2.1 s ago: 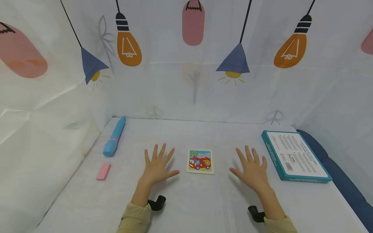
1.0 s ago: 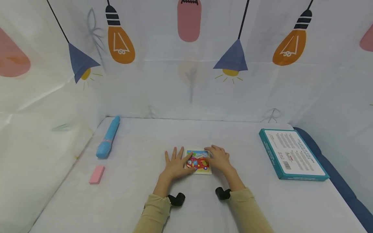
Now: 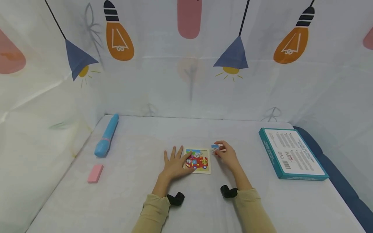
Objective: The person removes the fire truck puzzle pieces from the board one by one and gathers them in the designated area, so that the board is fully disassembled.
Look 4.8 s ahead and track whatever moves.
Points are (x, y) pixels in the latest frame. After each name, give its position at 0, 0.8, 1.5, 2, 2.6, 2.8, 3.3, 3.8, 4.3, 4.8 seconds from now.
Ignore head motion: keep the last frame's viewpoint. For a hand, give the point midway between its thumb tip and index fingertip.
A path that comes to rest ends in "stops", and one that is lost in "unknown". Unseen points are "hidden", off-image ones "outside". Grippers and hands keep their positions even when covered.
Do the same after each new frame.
puzzle piece with blue sky and ladder end: (215, 148) (238, 148) (251, 151) stops
puzzle piece with blue sky and green tab: (197, 153) (197, 153) (197, 153) (197, 153) (197, 153) (197, 153) (197, 153) (197, 153) (196, 151) (207, 147)
right hand: (217, 148) (242, 151) (256, 153) (257, 153) (239, 147) (230, 148) (212, 150) (200, 156) (199, 154) (211, 148)

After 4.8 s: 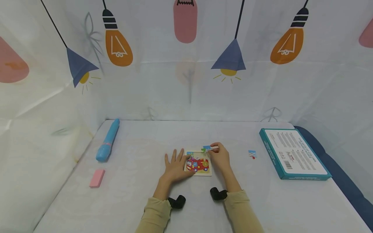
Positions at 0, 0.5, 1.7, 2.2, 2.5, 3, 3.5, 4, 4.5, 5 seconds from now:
puzzle piece with blue sky and green tab: (207, 149) (223, 149) (244, 152) stops
right hand: (211, 150) (228, 150) (251, 154) (252, 155) (253, 156) (251, 154) (233, 148) (219, 148) (205, 151) (192, 160)

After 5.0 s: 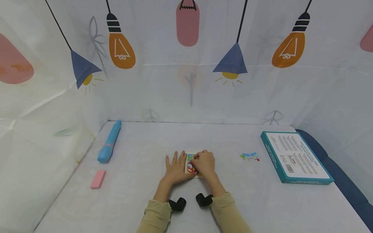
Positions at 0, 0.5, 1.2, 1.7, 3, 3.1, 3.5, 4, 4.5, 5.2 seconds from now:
puzzle piece with green tree: (191, 157) (191, 155) (212, 149) (224, 150) (236, 156) stops
right hand: (193, 162) (194, 156) (215, 150) (228, 151) (241, 158) (242, 159) (242, 159) (234, 155) (217, 157) (207, 167)

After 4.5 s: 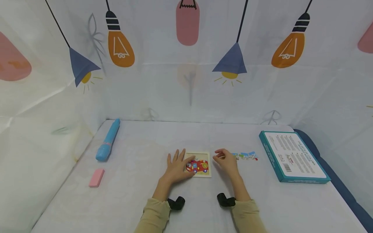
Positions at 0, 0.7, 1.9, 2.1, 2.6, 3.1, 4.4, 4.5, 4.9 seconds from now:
red puzzle piece with yellow hose reel: (205, 165) (205, 165) (211, 157) (216, 156) (229, 157) (240, 159) (256, 165) stops
right hand: (216, 157) (205, 166) (214, 159) (218, 158) (234, 157) (245, 160) (263, 167) (263, 166) (254, 160)

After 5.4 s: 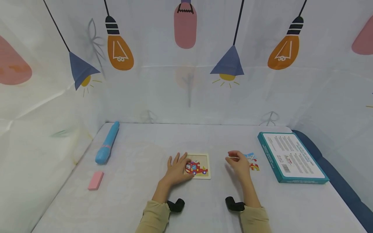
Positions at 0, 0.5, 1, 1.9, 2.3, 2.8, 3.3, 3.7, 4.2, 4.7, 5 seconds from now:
red and blue truck body puzzle piece: (196, 166) (196, 166) (196, 166) (198, 162) (206, 159) (222, 161) (240, 162) (248, 164) (248, 165) stops
right hand: (230, 157) (211, 159) (196, 168) (197, 163) (205, 159) (222, 160) (242, 165) (250, 165) (250, 167) (241, 161) (225, 159)

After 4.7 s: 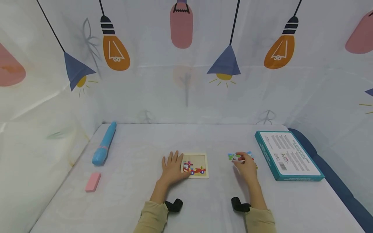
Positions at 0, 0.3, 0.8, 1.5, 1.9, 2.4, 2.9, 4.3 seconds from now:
puzzle piece with red truck cab: (187, 166) (187, 166) (187, 166) (187, 166) (189, 163) (189, 163) (190, 161) (229, 163)
right hand: (238, 160) (223, 158) (198, 162) (187, 168) (188, 166) (190, 166) (191, 163) (231, 164)

